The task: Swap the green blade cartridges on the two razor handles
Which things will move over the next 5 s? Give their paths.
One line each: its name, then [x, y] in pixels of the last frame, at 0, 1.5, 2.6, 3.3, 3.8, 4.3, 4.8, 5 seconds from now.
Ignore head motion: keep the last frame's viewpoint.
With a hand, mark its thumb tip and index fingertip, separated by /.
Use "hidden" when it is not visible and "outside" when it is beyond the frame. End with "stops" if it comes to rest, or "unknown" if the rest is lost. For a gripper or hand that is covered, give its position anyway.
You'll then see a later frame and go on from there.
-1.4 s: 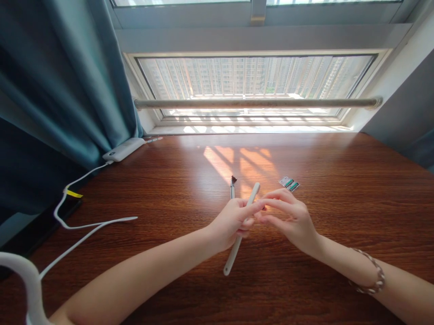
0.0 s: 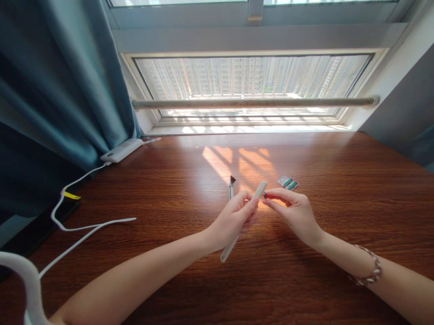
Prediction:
white toothbrush: [243, 222] [236, 214] stops
left hand: [259, 199]/[257, 210] [254, 190]/[247, 208] [251, 192]/[246, 209] [258, 198]/[251, 213] [255, 193]/[249, 210] stops

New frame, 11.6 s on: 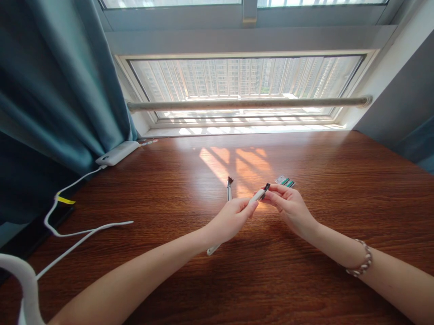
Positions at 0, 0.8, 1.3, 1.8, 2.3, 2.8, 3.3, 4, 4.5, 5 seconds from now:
white toothbrush: [237, 221] [260, 240] [275, 201] [274, 203] [276, 208] stops
silver and black razor handle: [230, 195] [230, 195] [230, 195] [230, 195] [230, 195] [230, 195] [230, 195] [230, 198] [236, 193] [237, 206]
green blade cartridge: [266, 190] [292, 165] [289, 171] [283, 178] [263, 194] [256, 194] [254, 190] [261, 182] [261, 181] [255, 196]
left hand: [260, 202]/[251, 218] [272, 211]/[269, 229] [277, 185]/[276, 192] [274, 187]/[272, 194] [264, 190]/[269, 200] [257, 190]/[269, 201] [251, 195]/[259, 184] [238, 187]/[229, 179] [242, 183]/[238, 186] [258, 194]/[256, 199]
right hand: [267, 194]/[263, 189] [294, 165]/[290, 156] [291, 184]/[284, 164] [282, 188]/[277, 168] [262, 203]/[257, 183] [256, 203]/[253, 183] [259, 198]/[251, 189] [262, 192]/[261, 179] [261, 192]/[260, 176] [255, 207]/[254, 186]

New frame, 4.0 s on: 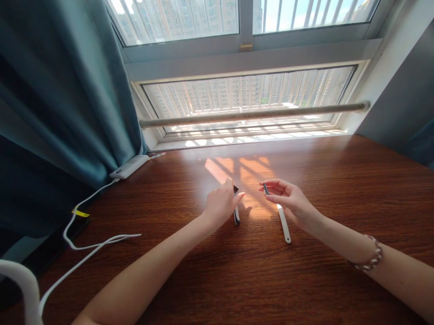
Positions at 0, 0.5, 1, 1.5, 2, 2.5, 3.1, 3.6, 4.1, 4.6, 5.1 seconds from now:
silver and black razor handle: [236, 206] [242, 201] [243, 212] [247, 211] [251, 211] [256, 217] [255, 219] [255, 219] [256, 220] [257, 219] [259, 217]
green blade cartridge: [265, 189] [265, 189] [260, 203] [263, 194] [271, 190] [271, 191] [270, 193] [270, 194] [272, 196] [274, 196] [276, 195]
left hand: [244, 195]/[234, 188] [247, 191]/[243, 194] [263, 201]/[262, 206] [261, 199]/[262, 201] [259, 199]/[269, 210] [265, 205]/[276, 220] [265, 205]/[273, 222] [265, 205]/[274, 223] [268, 208]/[274, 225] [266, 207]/[274, 223] [272, 214]/[274, 223]
right hand: [266, 199]/[265, 186] [266, 199]/[264, 184] [261, 214]/[259, 193] [266, 205]/[261, 187] [276, 198]/[266, 182] [280, 198]/[264, 186] [280, 200]/[264, 187] [279, 203]/[264, 188] [279, 206]/[264, 189] [281, 206]/[266, 191] [283, 207]/[269, 193]

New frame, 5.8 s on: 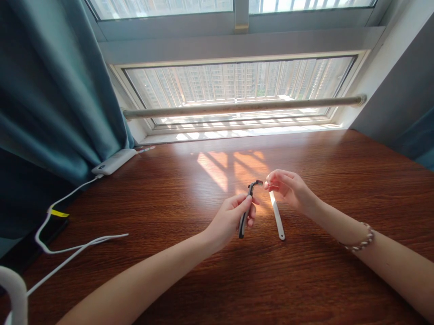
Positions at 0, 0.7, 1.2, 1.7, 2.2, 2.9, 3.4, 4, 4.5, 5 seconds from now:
silver and black razor handle: [245, 211] [243, 206] [242, 204] [242, 204] [242, 204] [242, 204] [243, 205] [243, 204] [242, 201] [244, 200]
green blade cartridge: [258, 182] [245, 182] [245, 179] [246, 180] [247, 180] [248, 180] [248, 180] [247, 180] [245, 178] [245, 177]
clear case of spare cartridges: [287, 185] [287, 185] [287, 185] [287, 185] [286, 186] [289, 186] [290, 186] [292, 185] [353, 178] [370, 178]
left hand: [252, 196]/[258, 205] [248, 193]/[253, 200] [246, 192]/[249, 198] [247, 192]/[250, 199] [247, 193]/[250, 199] [247, 193]/[250, 199] [246, 193]/[250, 199] [248, 193]/[250, 199] [248, 191]/[250, 197] [249, 190]/[251, 194]
right hand: [276, 174]/[272, 184] [258, 220]/[255, 223] [258, 217]/[259, 220] [282, 193]/[277, 178] [287, 198]/[284, 167] [284, 195]/[284, 169] [284, 194]/[283, 170] [289, 193]/[288, 166] [350, 183]/[348, 159] unknown

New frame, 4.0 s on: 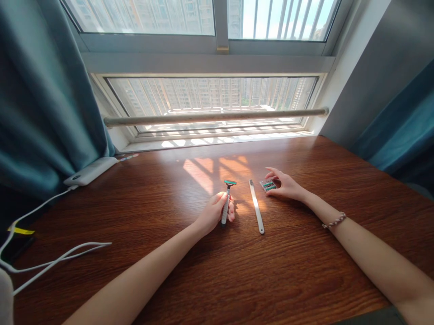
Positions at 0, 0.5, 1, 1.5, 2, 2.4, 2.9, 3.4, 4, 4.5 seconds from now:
white toothbrush: [256, 205] [256, 205] [256, 205] [256, 207] [292, 186] [325, 184] [328, 185] stops
silver and black razor handle: [226, 205] [225, 203] [227, 201] [232, 203] [232, 203] [233, 202] [233, 202] [233, 202] [233, 202] [245, 208]
clear case of spare cartridges: [269, 185] [318, 177] [329, 175] stops
left hand: [230, 194]/[233, 200] [230, 193]/[233, 199] [232, 192]/[234, 196] [233, 192]/[235, 194] [233, 192]/[236, 194] [236, 192]/[237, 194] [237, 192]/[237, 193] [237, 192]/[237, 194] [237, 192]/[237, 194] [241, 196]/[244, 200]
right hand: [269, 193]/[266, 169] [318, 181]/[316, 161] unknown

